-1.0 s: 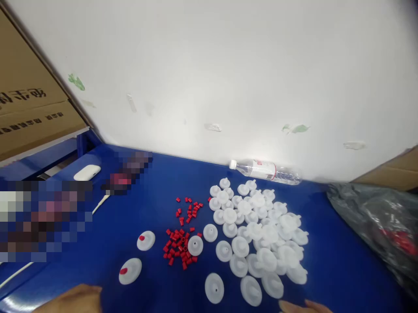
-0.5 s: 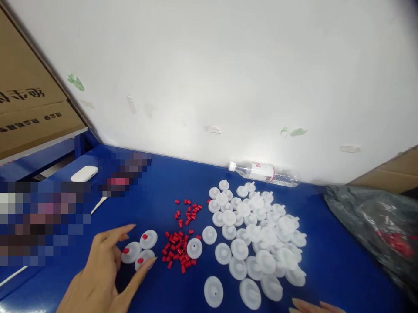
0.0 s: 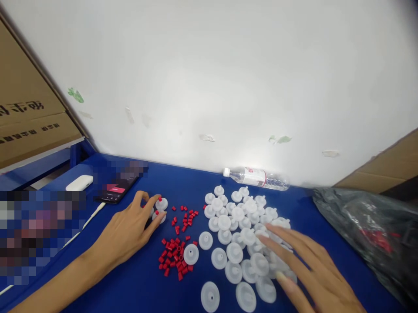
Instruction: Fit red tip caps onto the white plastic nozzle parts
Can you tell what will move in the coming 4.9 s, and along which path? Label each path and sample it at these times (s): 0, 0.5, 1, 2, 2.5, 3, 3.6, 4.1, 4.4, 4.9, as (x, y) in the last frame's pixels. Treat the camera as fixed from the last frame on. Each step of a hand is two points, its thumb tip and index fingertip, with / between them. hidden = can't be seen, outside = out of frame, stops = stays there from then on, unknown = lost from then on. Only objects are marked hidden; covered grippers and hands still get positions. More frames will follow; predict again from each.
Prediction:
white nozzle with red tip: (136, 242) (146, 211) stops
white plastic nozzle: hidden (244, 209) (241, 206) (222, 231) (213, 208) (190, 196) stops
white plastic nozzle: hidden hidden hidden hidden hidden hidden (254, 201) (244, 205) (244, 208) (229, 217)
small red tip cap: hidden hidden (204, 206) (207, 232) (201, 212) hidden hidden hidden hidden (189, 194)
left hand: (159, 211)/(158, 197) (196, 210)/(196, 211) (204, 207)/(205, 207) (207, 230)/(209, 234) (196, 216)/(204, 210) (170, 202)/(194, 191) (185, 207)/(190, 213) (177, 208)/(195, 210) (183, 208)/(193, 211) (194, 211)/(198, 215)
right hand: (275, 266)/(258, 234) (246, 223)/(235, 207) (234, 213)/(236, 196) (215, 248)/(218, 229) (225, 230)/(225, 208) (248, 213)/(243, 203) (251, 204)/(245, 196) (251, 213)/(235, 200) (245, 215)/(238, 200) (236, 223)/(226, 209)

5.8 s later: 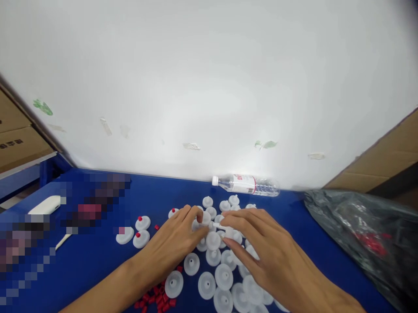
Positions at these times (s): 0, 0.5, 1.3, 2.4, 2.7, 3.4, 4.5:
white plastic nozzle: (226, 230) (216, 236) (210, 255) (160, 206) hidden hidden (160, 207)
white plastic nozzle: hidden hidden hidden (248, 210) (248, 210) (250, 207) (212, 247)
small red tip cap: hidden hidden (200, 255) hidden hidden hidden (159, 201)
left hand: (190, 229)/(205, 232) (191, 235)/(200, 231) (186, 254)/(199, 259) (155, 201)/(162, 199) (174, 216)/(181, 214) (168, 220)/(180, 220) (200, 248)/(208, 243)
right hand: (229, 237)/(220, 225) (223, 243)/(214, 224) (220, 266)/(215, 270) unknown

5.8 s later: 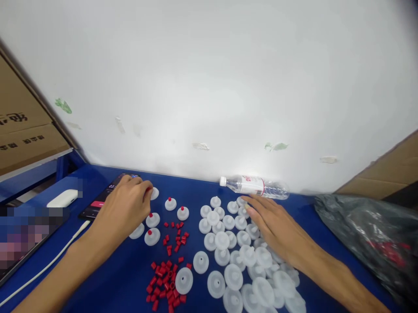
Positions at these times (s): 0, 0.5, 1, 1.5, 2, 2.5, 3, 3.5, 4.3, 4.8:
white plastic nozzle: (153, 193) (154, 199) (155, 206) stops
white plastic nozzle: (242, 202) (246, 202) (245, 211) (226, 240) (223, 252) (221, 249) (179, 190) (181, 201) stops
small red tip cap: hidden hidden hidden (208, 235) (211, 248) (211, 248) (172, 190) (176, 193) (182, 196) (182, 196)
left hand: (151, 189)/(153, 193) (179, 211)/(176, 220) (183, 221)/(183, 227) (206, 238)/(214, 231) (210, 247)/(213, 248) (206, 249)/(212, 254) (171, 194)/(174, 189) (169, 201)/(180, 199) (178, 221)/(178, 226) (183, 216)/(185, 219)
right hand: (247, 211)/(240, 198) (249, 207)/(242, 198) (252, 216)/(237, 202) (231, 246)/(223, 232) (228, 263)/(221, 245) (230, 257)/(219, 246) (249, 213)/(240, 207) (245, 215)/(237, 206) (250, 215)/(241, 199) (247, 219)/(243, 199)

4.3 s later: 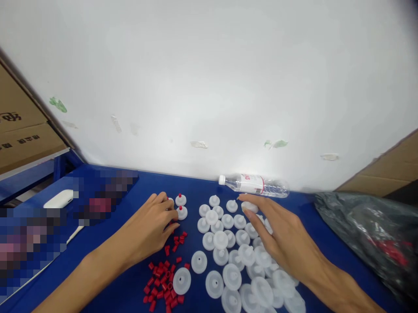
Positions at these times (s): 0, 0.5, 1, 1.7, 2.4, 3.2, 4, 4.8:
white plastic nozzle: (250, 207) (245, 210) (226, 241) (220, 252) (194, 209) (193, 215) stops
white plastic nozzle: (232, 206) (232, 206) (232, 206) (232, 206) (232, 206) (241, 205) hidden (233, 228)
small red tip cap: hidden hidden (211, 239) (210, 248) (201, 228) (193, 210) stops
left hand: (177, 220)/(176, 226) (181, 216)/(183, 218) (199, 242)/(211, 238) (197, 246)/(212, 249) (185, 212)/(192, 206) (180, 213)/(191, 188) (189, 233)/(184, 235) (194, 228)/(200, 227)
right hand: (248, 214)/(239, 198) (246, 218)/(242, 198) (230, 254)/(221, 231) (231, 262)/(218, 257) (239, 218)/(230, 203) (247, 207)/(234, 202) (251, 210)/(249, 221) (231, 234)/(222, 218)

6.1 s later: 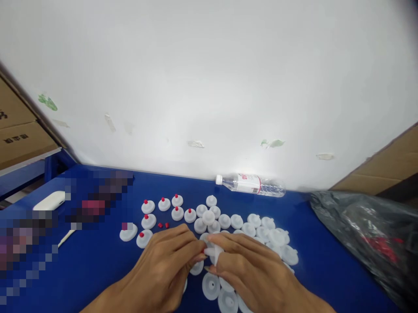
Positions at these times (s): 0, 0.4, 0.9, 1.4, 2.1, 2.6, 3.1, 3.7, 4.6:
white plastic nozzle: (215, 253) (169, 209) (166, 208) (167, 212) stops
white plastic nozzle: hidden hidden hidden hidden (253, 220) (253, 220) (254, 219) (248, 208) (217, 244)
small red tip cap: (202, 252) hidden hidden hidden hidden hidden hidden hidden (166, 209)
left hand: (196, 254)/(206, 263) (169, 203)/(169, 208) (166, 204)/(164, 210) (165, 205)/(163, 212) (162, 217)/(165, 220) (164, 221)/(166, 229) (165, 217)/(167, 223) (175, 211)/(183, 209) (196, 244)/(211, 238)
right hand: (223, 269)/(214, 265) (245, 230)/(236, 217) (246, 223)/(236, 217) (247, 221)/(237, 213) (254, 206)/(248, 208) (258, 213)/(251, 210) (256, 218)/(250, 214) (247, 212)/(245, 204) (218, 263)/(212, 230)

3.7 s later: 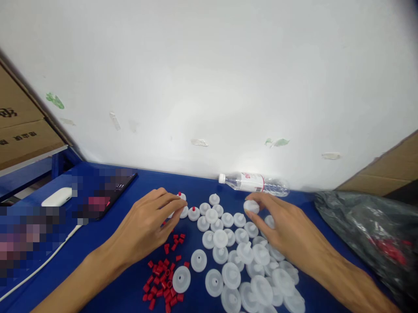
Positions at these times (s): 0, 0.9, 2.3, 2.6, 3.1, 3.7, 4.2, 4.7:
white plastic nozzle: (251, 207) (222, 242) (154, 186) (155, 194) stops
white plastic nozzle: (214, 200) (214, 200) (214, 200) (213, 200) (232, 195) (221, 204) (206, 218) (204, 221)
small red tip cap: hidden (211, 240) (147, 186) (149, 187) (152, 188) stops
small red tip cap: hidden hidden hidden hidden hidden (179, 208) (191, 214) (195, 218)
left hand: (179, 208)/(187, 207) (200, 241)/(215, 236) (151, 183)/(153, 185) (157, 186)/(155, 186) (161, 220)/(164, 226) (179, 207)/(178, 213) (194, 211)/(194, 217) (197, 216)/(198, 221)
right hand: (250, 210)/(248, 202) (222, 260)/(216, 227) (229, 219)/(221, 203) (213, 214)/(209, 198) (228, 195)/(228, 194) (222, 211)/(215, 188) (210, 229)/(199, 210) (211, 229)/(202, 221)

